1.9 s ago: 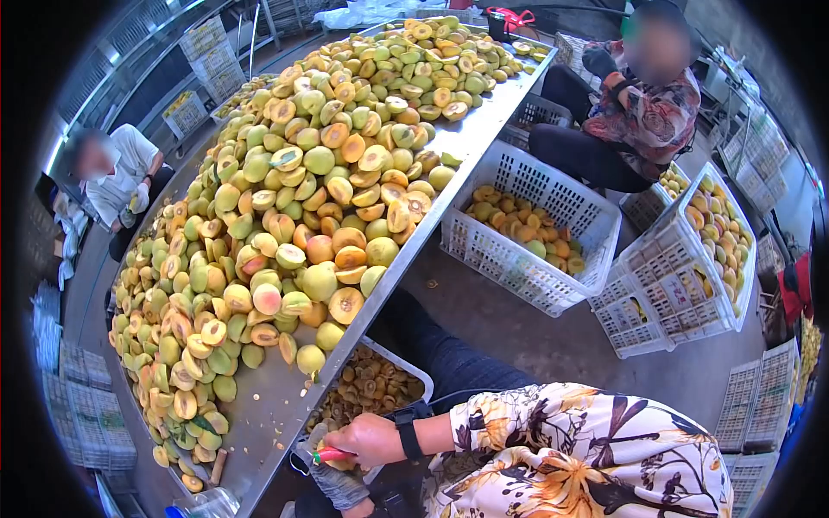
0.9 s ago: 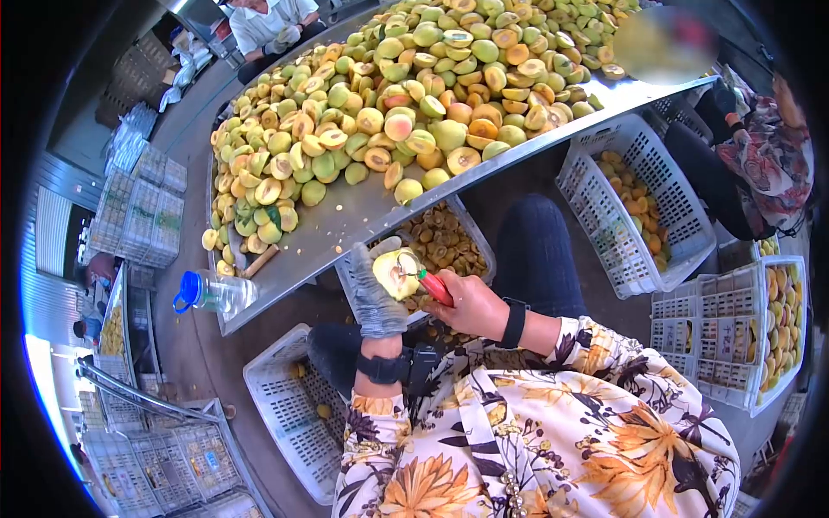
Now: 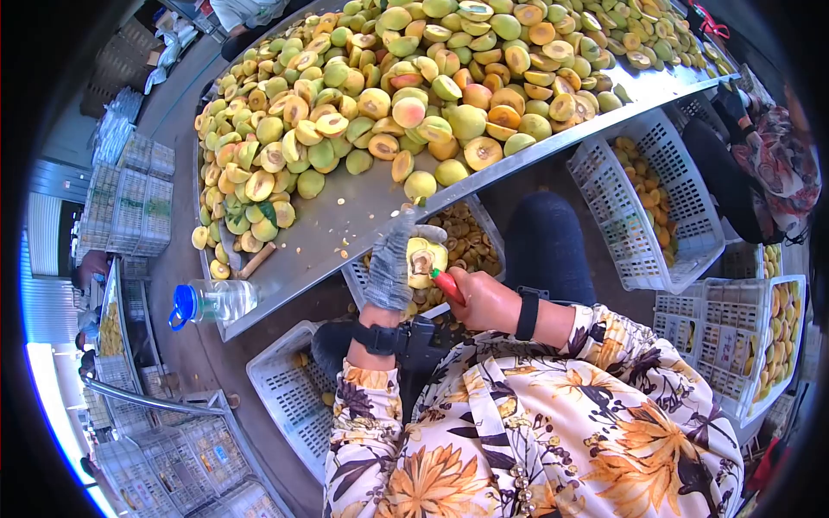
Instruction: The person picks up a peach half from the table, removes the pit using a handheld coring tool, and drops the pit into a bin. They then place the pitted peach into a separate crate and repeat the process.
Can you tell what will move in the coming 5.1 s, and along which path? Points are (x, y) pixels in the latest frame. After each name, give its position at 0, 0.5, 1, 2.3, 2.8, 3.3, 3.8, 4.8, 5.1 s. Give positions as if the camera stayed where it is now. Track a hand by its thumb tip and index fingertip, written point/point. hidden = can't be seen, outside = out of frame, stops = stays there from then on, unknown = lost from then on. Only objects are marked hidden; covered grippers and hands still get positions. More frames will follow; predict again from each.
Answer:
red-handled coring tool: (444, 282) (425, 273) (419, 286) (444, 282) (499, 263) (499, 175) (414, 217) (403, 278) (431, 291)
yellow-green peach half: (425, 262) (405, 253) (407, 256) hidden hidden hidden hidden hidden hidden
orange-yellow peach half: (403, 166) (403, 166) (403, 166) (403, 166) (418, 170) (441, 178) (378, 231) (384, 251) (335, 279)
left hand: (396, 214)/(430, 231) (378, 226)/(397, 221) (390, 233)/(401, 230) (296, 338)/(286, 339) (424, 165)/(414, 164) (447, 194)/(430, 146) (327, 211)/(372, 201) (347, 215)/(384, 230) (297, 264)/(331, 263)
right hand: (451, 301)/(453, 288) (429, 293)/(434, 282) (423, 316)/(419, 311) (455, 290)/(456, 283) (498, 279)/(498, 275) (483, 197)/(486, 190) (401, 241)/(410, 213) (414, 311)/(405, 307) (449, 304)/(440, 298)

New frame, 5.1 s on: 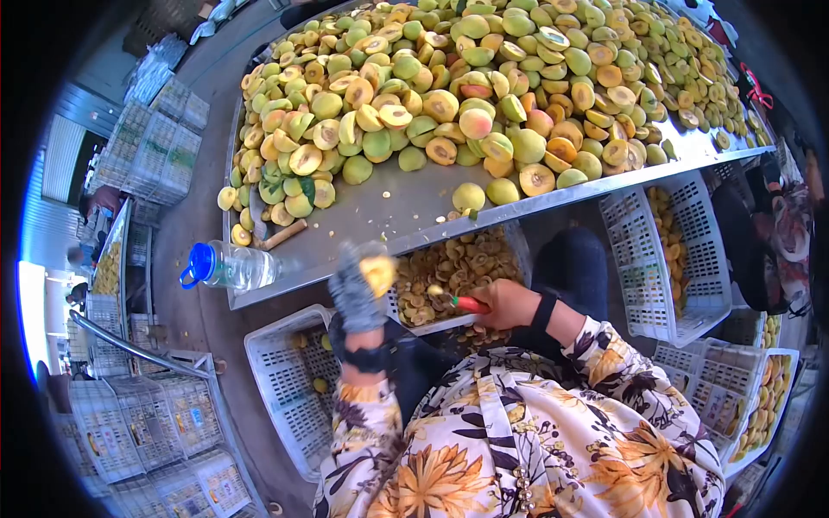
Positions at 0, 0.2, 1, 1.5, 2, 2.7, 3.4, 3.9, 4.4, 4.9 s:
red-handled coring tool: (466, 303) (488, 300) (544, 259) (473, 232) (462, 277) (454, 281) (452, 282) (475, 239) (455, 261) (456, 284)
yellow-green peach half: (468, 198) (468, 198) (458, 200) (444, 249) (439, 254) (434, 262) (435, 263) (447, 246) (424, 252) (441, 258)
left hand: (341, 250)/(374, 255) (307, 316)/(300, 321) (453, 186)/(454, 186) (414, 236)/(435, 228) (402, 237)/(425, 233) (409, 229)/(436, 239) (424, 214)/(449, 241) (419, 233)/(437, 224) (390, 231)/(415, 229) (411, 232)/(435, 232)
right hand: (482, 319)/(474, 312) (502, 310)/(500, 298) (531, 279)/(538, 247) (449, 255)/(453, 247) (459, 297)/(469, 282) (457, 301)/(460, 289) (463, 300)/(462, 285) (454, 255)/(464, 248) (452, 280)/(461, 261) (464, 297)/(468, 285)

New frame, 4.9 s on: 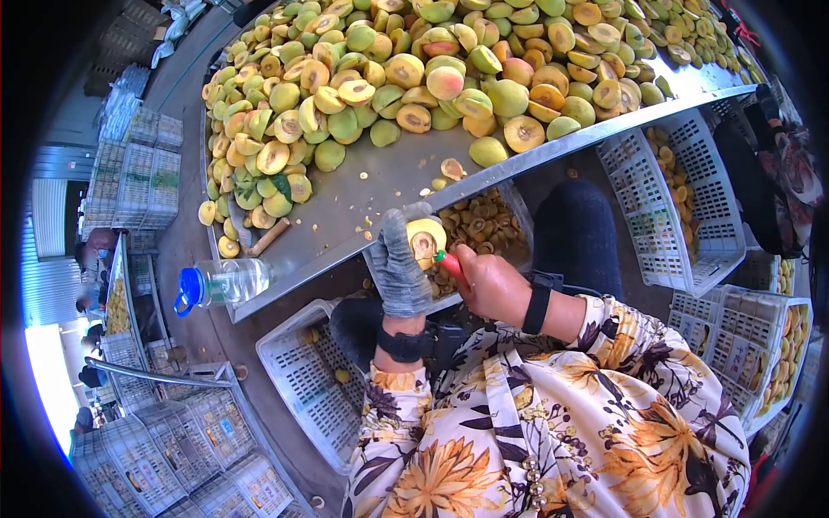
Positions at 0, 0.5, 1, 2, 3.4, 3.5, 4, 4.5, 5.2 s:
red-handled coring tool: (448, 264) (446, 270) (445, 278) (445, 284) (504, 270) (500, 273) (415, 177) (415, 227) (442, 229)
yellow-green peach half: (298, 188) (298, 188) (298, 188) (298, 188) hidden hidden (387, 214) (392, 241) (411, 244)
left hand: (386, 219)/(415, 212) (386, 217)/(414, 210) (407, 215)/(429, 224) (409, 210)/(434, 222) (309, 168)/(303, 183) (300, 176)/(299, 181) (374, 240)/(362, 196) (351, 243)/(378, 223) (337, 253)/(384, 218)
right hand: (459, 278)/(462, 263) (451, 295)/(450, 282) (455, 307)/(451, 295) (451, 322)/(439, 318) (502, 296)/(509, 275) (500, 295)/(505, 274) (403, 205)/(399, 200) (402, 253)/(408, 206) (415, 259)/(419, 243)

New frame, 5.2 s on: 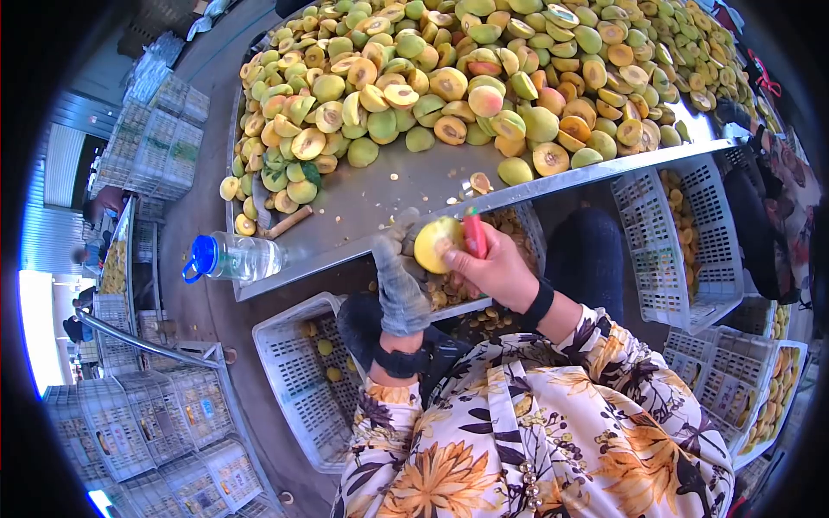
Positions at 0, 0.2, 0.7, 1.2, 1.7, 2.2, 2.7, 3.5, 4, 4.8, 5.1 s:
red-handled coring tool: (474, 232) (454, 240) (449, 276) (453, 288) (441, 291) (439, 292) (461, 265) (454, 254) (463, 244) (509, 265) (485, 287)
yellow-green peach half: (438, 245) (426, 241) (418, 257) (428, 264) (419, 264) (420, 268) (395, 248) (433, 253) (369, 291) hidden hidden
left hand: (373, 238)/(418, 215) (389, 244)/(433, 239) (369, 241)/(413, 227) (390, 220)/(440, 239) (392, 229)/(422, 240) (398, 228)/(428, 248) (350, 223)/(395, 221) (393, 231)/(428, 226) (345, 272)/(366, 262) (338, 149)/(315, 125) (360, 74)/(332, 65)
right hand: (446, 256)/(449, 242) (432, 254)/(437, 258) (451, 297)/(458, 281) (458, 306)/(459, 293) (449, 313)/(449, 301) (447, 332)/(437, 327) (463, 301)/(457, 294) (439, 283)/(448, 250) (458, 263)/(461, 248) (508, 284)/(508, 265) (488, 298)/(487, 283)

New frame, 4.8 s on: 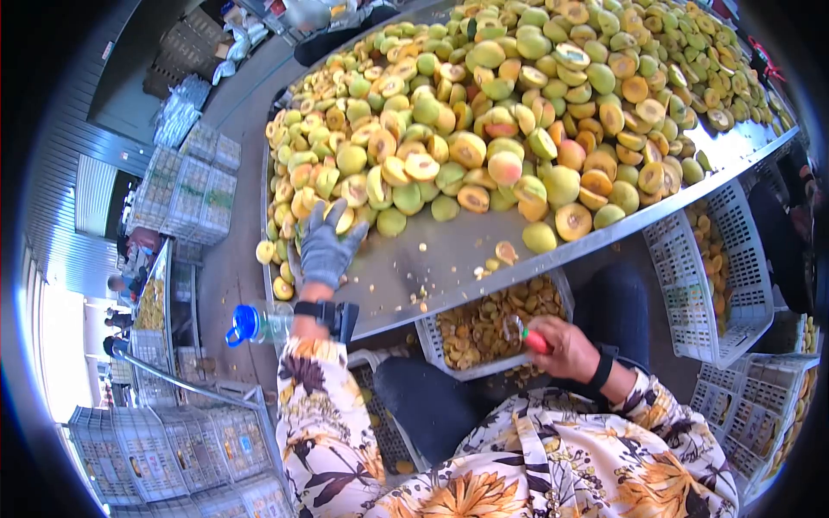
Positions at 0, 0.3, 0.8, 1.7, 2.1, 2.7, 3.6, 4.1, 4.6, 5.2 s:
red-handled coring tool: (531, 338) (511, 353) (497, 354) (505, 362) (507, 362) (515, 340) (499, 366) (491, 371) (484, 379) (481, 371)
yellow peach half: hidden hidden hidden hidden hidden (451, 304) (486, 349) (478, 348) (474, 351) (468, 343)
left hand: (364, 230)/(340, 205) (379, 146)/(351, 135) (402, 186)/(392, 186) (528, 153)/(511, 116) (517, 142)/(499, 129) (409, 285)/(447, 281) (477, 318)/(492, 321) (459, 323)/(458, 313) (458, 326)/(466, 325) (442, 317)/(461, 312)
right hand: (530, 355)/(530, 338) (514, 364)/(513, 350) (503, 363)/(501, 350) (513, 373)/(512, 363) (511, 369)/(514, 360) (509, 363)/(519, 338) (503, 384)/(507, 371) (494, 393)/(495, 382) (485, 408)/(480, 400) (486, 402)/(474, 392)

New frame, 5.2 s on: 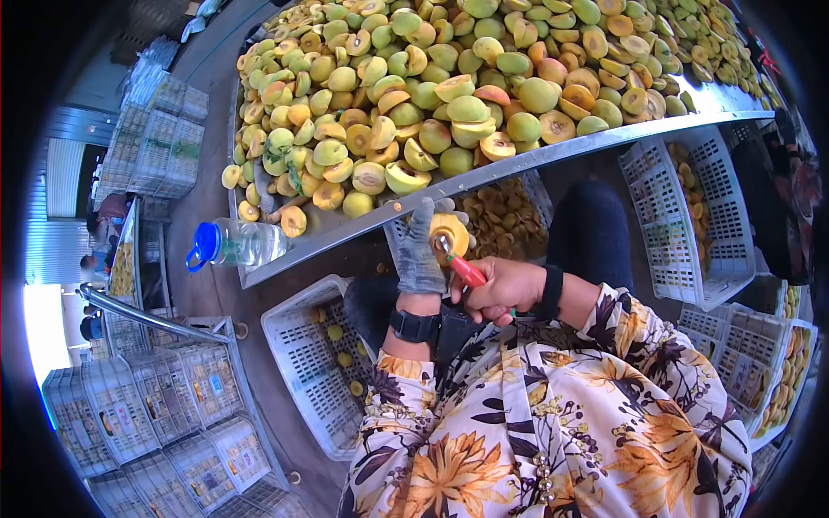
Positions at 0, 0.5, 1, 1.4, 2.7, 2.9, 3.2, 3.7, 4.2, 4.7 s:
red-handled coring tool: (464, 268) (454, 272) (487, 245) (476, 254) (475, 245) (468, 257) (455, 256) (465, 259) (464, 261) (459, 271)
yellow peach half: (448, 237) (442, 242) (341, 282) hidden hidden hidden hidden hidden hidden hidden
pale yellow peach half: (369, 177) (369, 177) (369, 177) (369, 177) (457, 223) (454, 232) (435, 237) (451, 230) (447, 240) (442, 252)
left hand: (419, 204)/(440, 205) (422, 205)/(440, 210) (316, 265)/(326, 258) (341, 203)/(325, 182) (441, 214)/(439, 202) (434, 211)/(436, 208) (411, 212)/(425, 209) (427, 213)/(437, 207) (433, 211)/(444, 212) (435, 214)/(448, 220)
right hand: (471, 305)/(457, 294) (463, 311)/(449, 302) (496, 261)/(490, 253) (483, 268)/(485, 254) (472, 271)/(484, 256) (472, 280)/(478, 266) (463, 277)/(467, 262) (467, 282)/(472, 267) (469, 288)/(470, 275) (469, 299)/(466, 288)

